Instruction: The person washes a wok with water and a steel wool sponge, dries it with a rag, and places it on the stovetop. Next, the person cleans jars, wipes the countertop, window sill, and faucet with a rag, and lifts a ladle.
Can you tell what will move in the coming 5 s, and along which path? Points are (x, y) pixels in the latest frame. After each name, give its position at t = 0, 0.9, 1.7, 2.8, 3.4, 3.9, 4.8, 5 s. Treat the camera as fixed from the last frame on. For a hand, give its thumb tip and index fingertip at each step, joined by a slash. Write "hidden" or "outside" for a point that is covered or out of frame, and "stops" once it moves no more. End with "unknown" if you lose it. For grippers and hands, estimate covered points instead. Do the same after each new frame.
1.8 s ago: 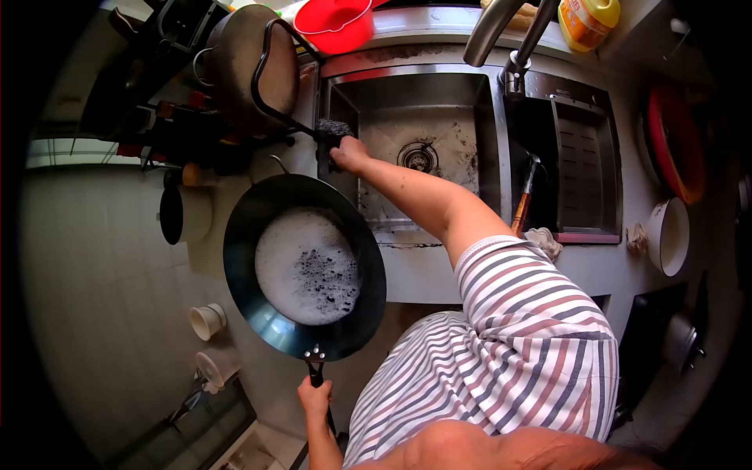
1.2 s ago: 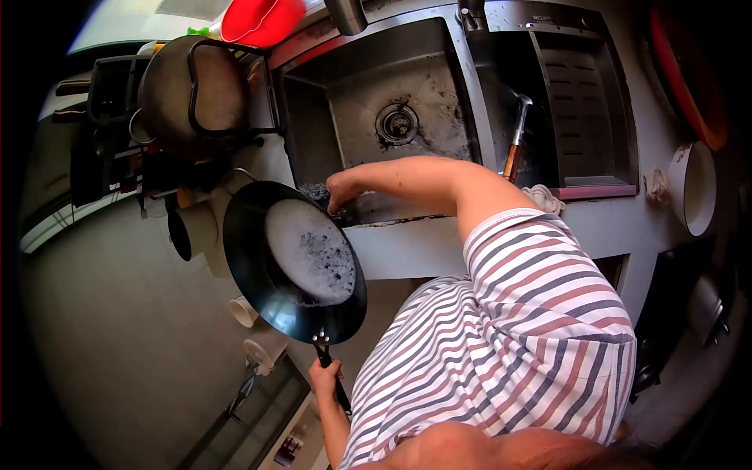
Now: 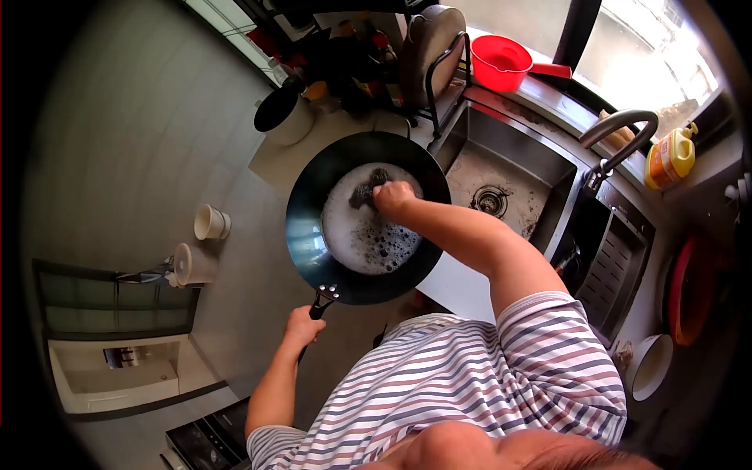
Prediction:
black wok: (368, 219) (365, 219) (368, 215) (432, 229) (472, 260) (501, 257) (503, 219) (505, 215)
steel wool scrubber: (369, 190) (350, 205) (323, 236) (439, 239) (547, 209) (552, 207) (538, 206) (484, 243)
left hand: (322, 324)/(318, 323) (316, 320)/(312, 316) (295, 303)/(292, 297) (286, 245)/(287, 238) (355, 274)/(357, 264) (396, 270)/(393, 264) (403, 223)/(401, 219) (410, 211)/(406, 209)
right hand: (382, 209)/(383, 199) (372, 208)/(379, 202) (339, 250)/(343, 242) (443, 256)/(443, 246) (532, 217)/(530, 217) (515, 229)/(510, 210) (510, 232)/(505, 218) (465, 261)/(468, 252)

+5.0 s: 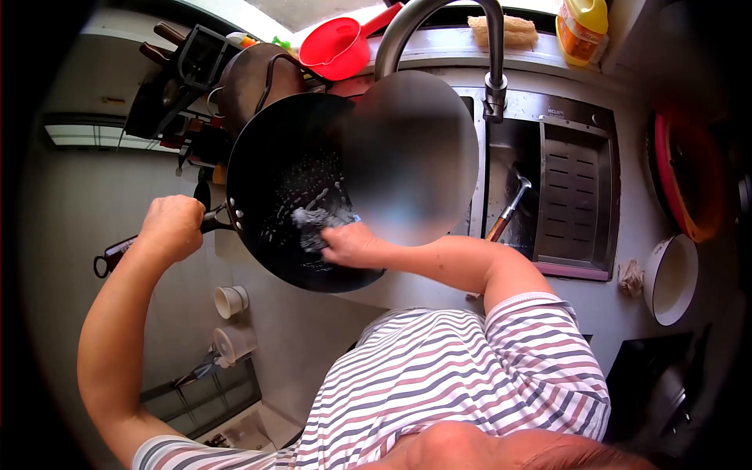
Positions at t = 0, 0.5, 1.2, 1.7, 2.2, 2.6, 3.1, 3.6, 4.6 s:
black wok: (311, 193) (283, 194) (308, 195) (347, 204) (360, 213) (365, 202) (351, 213) (344, 199) (347, 198)
steel wool scrubber: (317, 226) (370, 209) (438, 189) hidden hidden hidden hidden hidden hidden
left hand: (185, 231)/(190, 230) (153, 221)/(158, 221) (196, 276)/(197, 270) (248, 294)/(244, 289) (258, 297)/(255, 292) (268, 290)/(266, 285) (229, 286)/(231, 282) (252, 287)/(251, 279) (251, 276)/(252, 272)
right hand: (324, 248)/(330, 238) (433, 162)/(435, 158) (443, 139)/(456, 135) (474, 121)/(483, 130) (363, 116)/(363, 120) (400, 120)/(403, 115) (461, 115)/(465, 112) (350, 120)/(352, 123) (440, 103)/(447, 105)

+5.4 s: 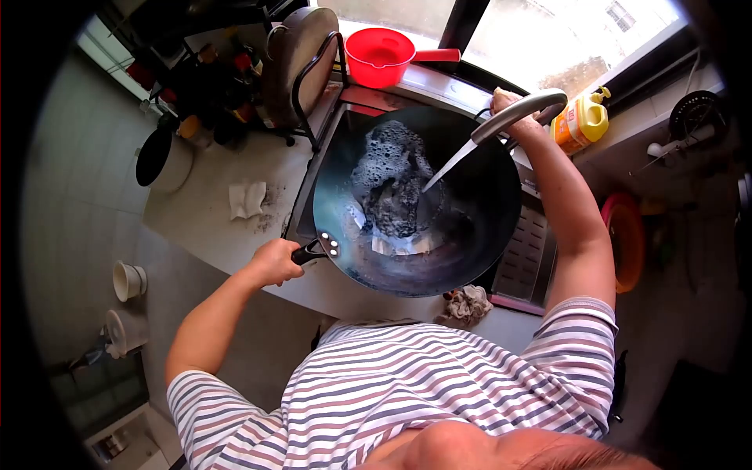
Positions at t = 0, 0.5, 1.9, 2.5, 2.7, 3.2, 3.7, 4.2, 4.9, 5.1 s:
black wok: (416, 200) (375, 200) (367, 193) (403, 167) (408, 151) (381, 128) (361, 125) (373, 117) (369, 149) (395, 163)
left hand: (298, 271)/(296, 267) (219, 238)/(219, 233) (218, 210)/(221, 205) (311, 253)/(306, 251) (324, 247)/(316, 247) (281, 214)/(274, 203) (220, 80)/(228, 75) (293, 14)/(302, 13) (290, 50)/(290, 53) (334, 51)/(334, 55)
right hand: (492, 112)/(495, 109) (474, 146)/(467, 142) (468, 152)/(466, 153) (484, 84)/(479, 85) (478, 62)/(479, 63) (479, 85)/(480, 86) (437, 156)/(435, 159) (389, 187)/(390, 186) (412, 196)/(412, 200) (426, 221)/(426, 226)

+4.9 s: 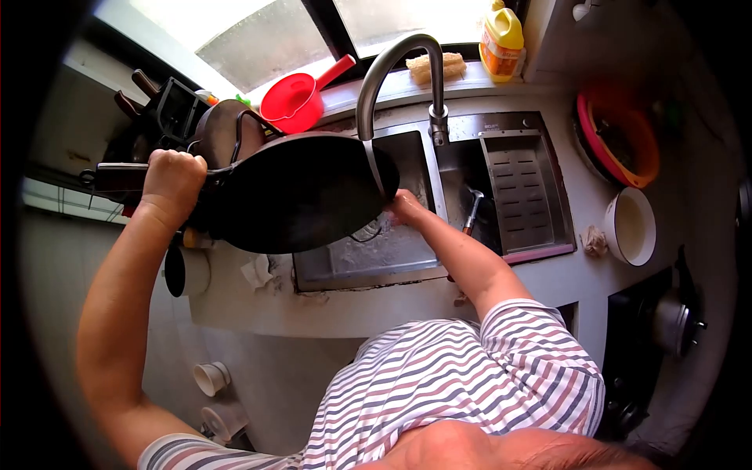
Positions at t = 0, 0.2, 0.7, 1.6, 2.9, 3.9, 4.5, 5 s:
black wok: (300, 193) (321, 193) (294, 210) (279, 210) (290, 234) (247, 259) (310, 251) (319, 252)
beige rag: (473, 278) (473, 278) (473, 278) (480, 187) (251, 181) (376, 236) (343, 149) (357, 153)
left hand: (187, 174)/(188, 176) (210, 156)/(210, 159) (186, 160)/(184, 156) (163, 185)/(164, 182) (170, 204)/(169, 206) (159, 359)/(142, 350) (297, 377)/(289, 377) (320, 377)/(313, 376)
right hand: (379, 204)/(383, 207) (397, 219)/(403, 223) (446, 225)/(449, 214) (476, 167)/(472, 165) (290, 191)/(269, 169) (363, 222)/(356, 222) (345, 140)/(330, 131) (359, 137)/(350, 140)

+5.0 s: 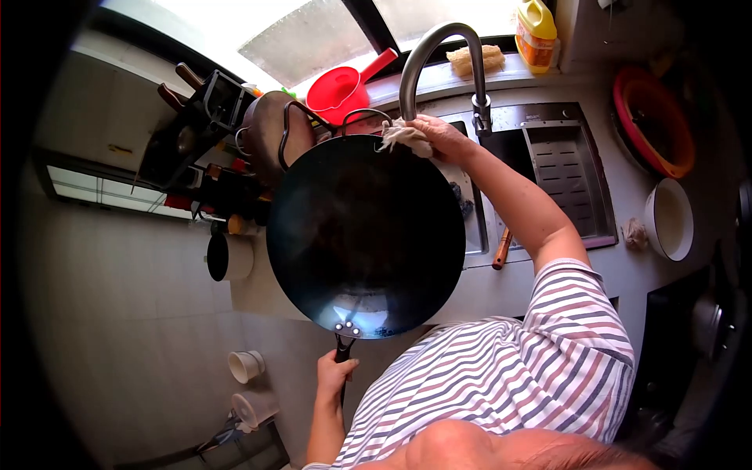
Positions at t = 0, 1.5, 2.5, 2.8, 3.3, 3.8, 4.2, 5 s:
black wok: (365, 236) (370, 223) (362, 223) (367, 220) (369, 222) (350, 233) (345, 238) (358, 238)
beige rag: (404, 137) (457, 198) (417, 307) (365, 321) (375, 315) (375, 318) (347, 311) (294, 261)
left hand: (358, 362)/(351, 361) (371, 342)/(366, 343) (353, 336)/(353, 330) (362, 333)/(361, 326) (370, 335)/(368, 323) (359, 335)/(354, 329) (352, 334)/(349, 330) (344, 345)/(340, 340)
right hand: (406, 122)/(398, 126) (455, 204)/(458, 188) (418, 307)/(419, 305) (363, 329)/(360, 319) (370, 316)/(369, 305) (372, 326)/(371, 310) (349, 332)/(347, 319) (307, 281)/(290, 261)

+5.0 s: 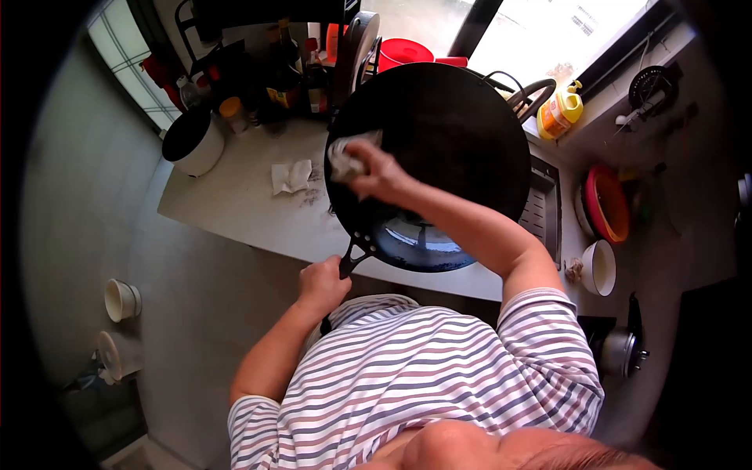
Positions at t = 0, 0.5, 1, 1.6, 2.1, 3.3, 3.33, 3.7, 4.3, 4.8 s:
black wok: (428, 167) (419, 169) (396, 173) (437, 213) (530, 285) (582, 457) (585, 458) (597, 451) (596, 450) (606, 446)
beige rag: (350, 156) (421, 137) (411, 224) (376, 210) (498, 207) (547, 463) (539, 464) outside outside (515, 441)
left hand: (346, 277)/(339, 271) (337, 278)/(329, 270) (319, 285)/(313, 281) (325, 303)/(319, 294) (396, 325)/(392, 313) (551, 423)/(550, 418) (555, 424)/(554, 420) (580, 425)/(581, 420) (581, 426)/(582, 425) (600, 426)/(602, 421)
right hand: (352, 184)/(343, 154) (446, 132)/(438, 122) (441, 227)/(440, 220) (377, 221)/(381, 202) (516, 205)/(520, 197) outside/(546, 465) outside/(541, 468) outside outside/(510, 466) (516, 453)/(512, 446)

